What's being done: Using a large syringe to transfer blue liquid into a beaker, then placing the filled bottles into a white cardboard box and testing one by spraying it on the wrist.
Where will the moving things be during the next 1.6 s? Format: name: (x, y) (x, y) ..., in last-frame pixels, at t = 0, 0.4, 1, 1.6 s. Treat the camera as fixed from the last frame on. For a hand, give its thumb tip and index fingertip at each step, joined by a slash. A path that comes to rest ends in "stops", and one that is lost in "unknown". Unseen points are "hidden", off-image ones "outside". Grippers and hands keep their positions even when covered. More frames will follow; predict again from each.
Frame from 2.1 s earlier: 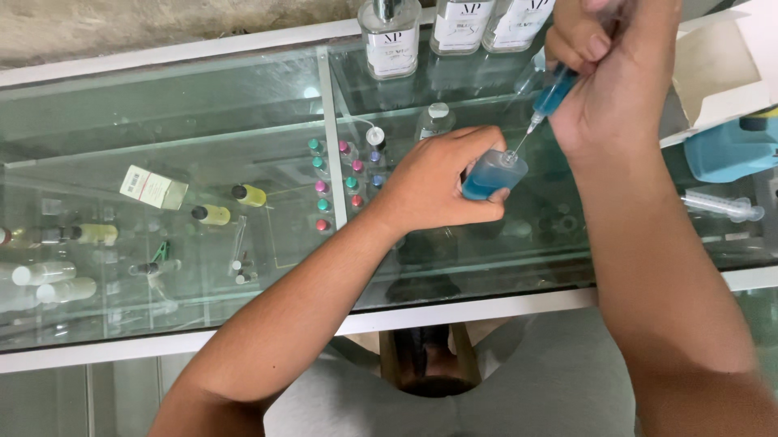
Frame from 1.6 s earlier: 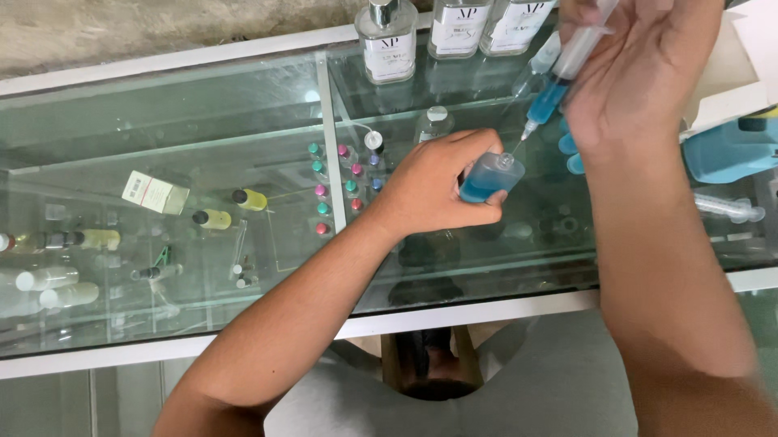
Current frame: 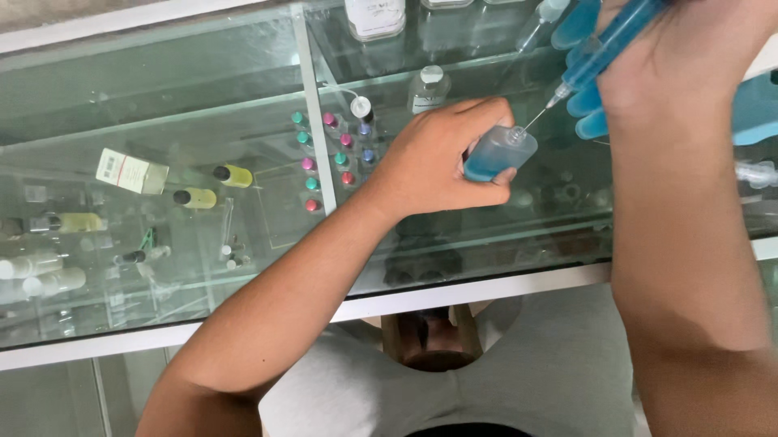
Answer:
left hand: (506, 181)/(494, 148) (508, 166)/(495, 131) stops

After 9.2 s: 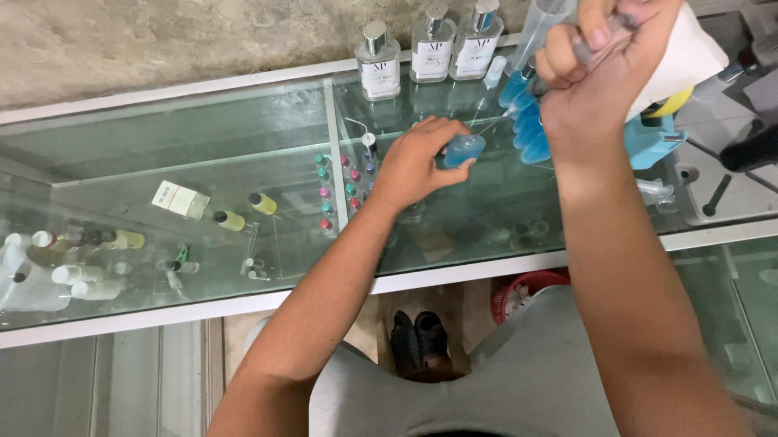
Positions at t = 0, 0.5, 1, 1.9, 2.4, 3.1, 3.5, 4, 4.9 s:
large syringe with long needle: (569, 63) (580, 68) (664, 150) (495, 175) (511, 176) (484, 163) (493, 149) (509, 144) (491, 157)
left hand: (473, 163)/(469, 146) (472, 165)/(468, 149) (473, 171)/(468, 137) (485, 148)/(505, 157) (489, 133)/(513, 153) (481, 117)/(502, 140) (477, 119)/(492, 142) (489, 109)/(504, 133) (488, 107)/(512, 145)
right hand: outside/(610, 45) (621, 14)/(639, 2) (655, 152)/(683, 169) (488, 233)/(492, 222) (508, 243)/(512, 247) (505, 236)/(509, 238) (484, 207)/(494, 203) (499, 198)/(508, 203) (504, 225)/(507, 233)

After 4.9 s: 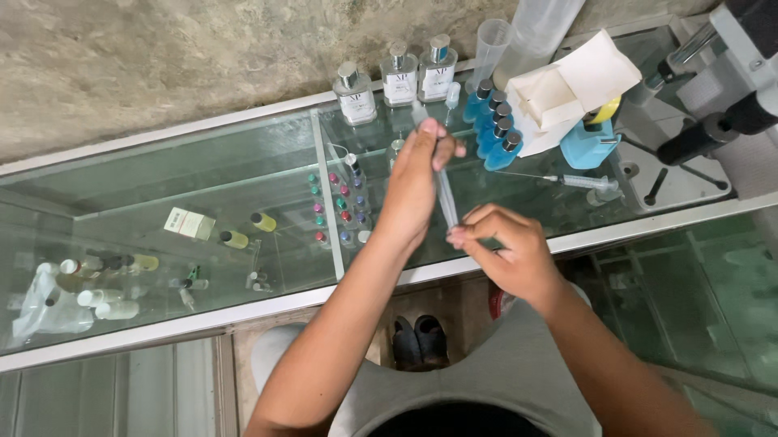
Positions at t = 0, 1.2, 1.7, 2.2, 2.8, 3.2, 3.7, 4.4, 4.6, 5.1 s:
large syringe with long needle: (439, 172) (512, 211) (504, 220) (496, 219) (499, 216) (528, 202) (549, 192) stops
plastic squeeze bottle with red cap: (539, 29) (539, 29) (539, 29) (539, 29) (539, 29) (539, 29) (539, 29) outside outside (507, 151)
left hand: (435, 133)/(459, 161) (462, 231)/(448, 190) (403, 240)/(391, 242) (396, 240)/(389, 239) (392, 241)/(388, 237) (394, 243)/(390, 239) (393, 243)/(387, 242) (391, 240)/(384, 238) (399, 230)/(393, 224) (437, 168)/(422, 156)
right hand: (463, 228)/(465, 234) (503, 222)/(505, 224) (504, 215)/(524, 232) (497, 216)/(518, 229) (497, 215)/(515, 223) (538, 214)/(539, 200) (594, 69)/(631, 42) outside outside (480, 164)/(533, 76)

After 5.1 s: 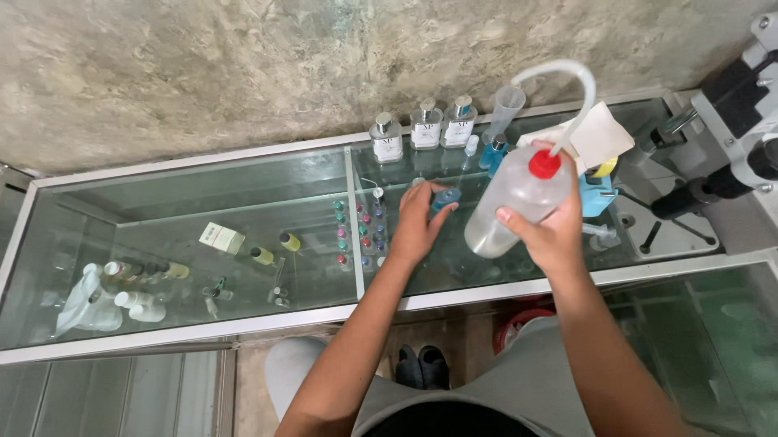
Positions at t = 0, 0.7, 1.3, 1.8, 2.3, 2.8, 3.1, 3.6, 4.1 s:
small frosted bottle of blue liquid: (445, 199) (397, 139) (393, 135) (400, 140) (400, 139) (404, 138) (404, 140) (429, 188) (439, 209)
plastic squeeze bottle with red cap: (520, 200) (471, 209) (470, 207) (473, 209) (474, 208) (475, 207) (474, 209) (502, 204) (628, 26)
left hand: (456, 208)/(444, 196) (407, 145)/(400, 125) (404, 140)/(398, 113) (410, 144)/(404, 117) (411, 144)/(405, 116) (412, 144)/(406, 115) (412, 146)/(406, 116) (435, 198)/(430, 172) (446, 218)/(442, 204)
right hand: (497, 209)/(543, 141) (447, 210)/(469, 157) (442, 207)/(465, 157) (445, 209)/(471, 159) (446, 208)/(475, 159) (446, 208)/(473, 159) (445, 208)/(473, 158) (484, 203)/(527, 151) outside

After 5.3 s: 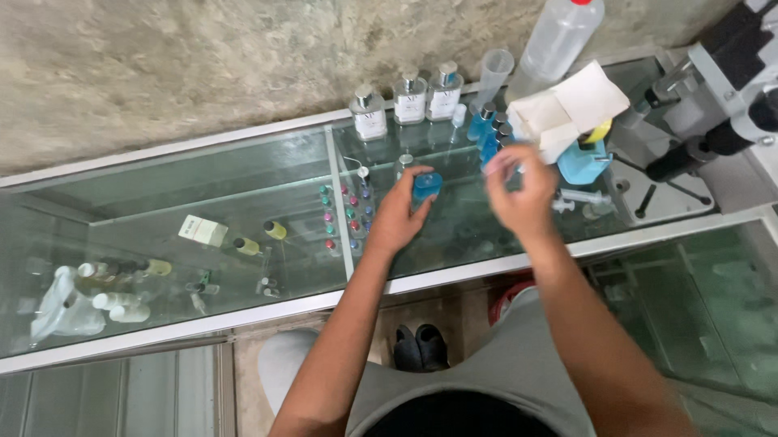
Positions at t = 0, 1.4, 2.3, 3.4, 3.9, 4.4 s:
small frosted bottle of blue liquid: (425, 187) (433, 175) stops
large syringe with long needle: (556, 205) (556, 205) (556, 205) (512, 221) stops
left hand: (434, 201)/(431, 172) (439, 184)/(439, 166) stops
right hand: (495, 158)/(504, 161) (443, 220)/(462, 231) (543, 215)/(547, 206) (513, 214)/(519, 210) stops

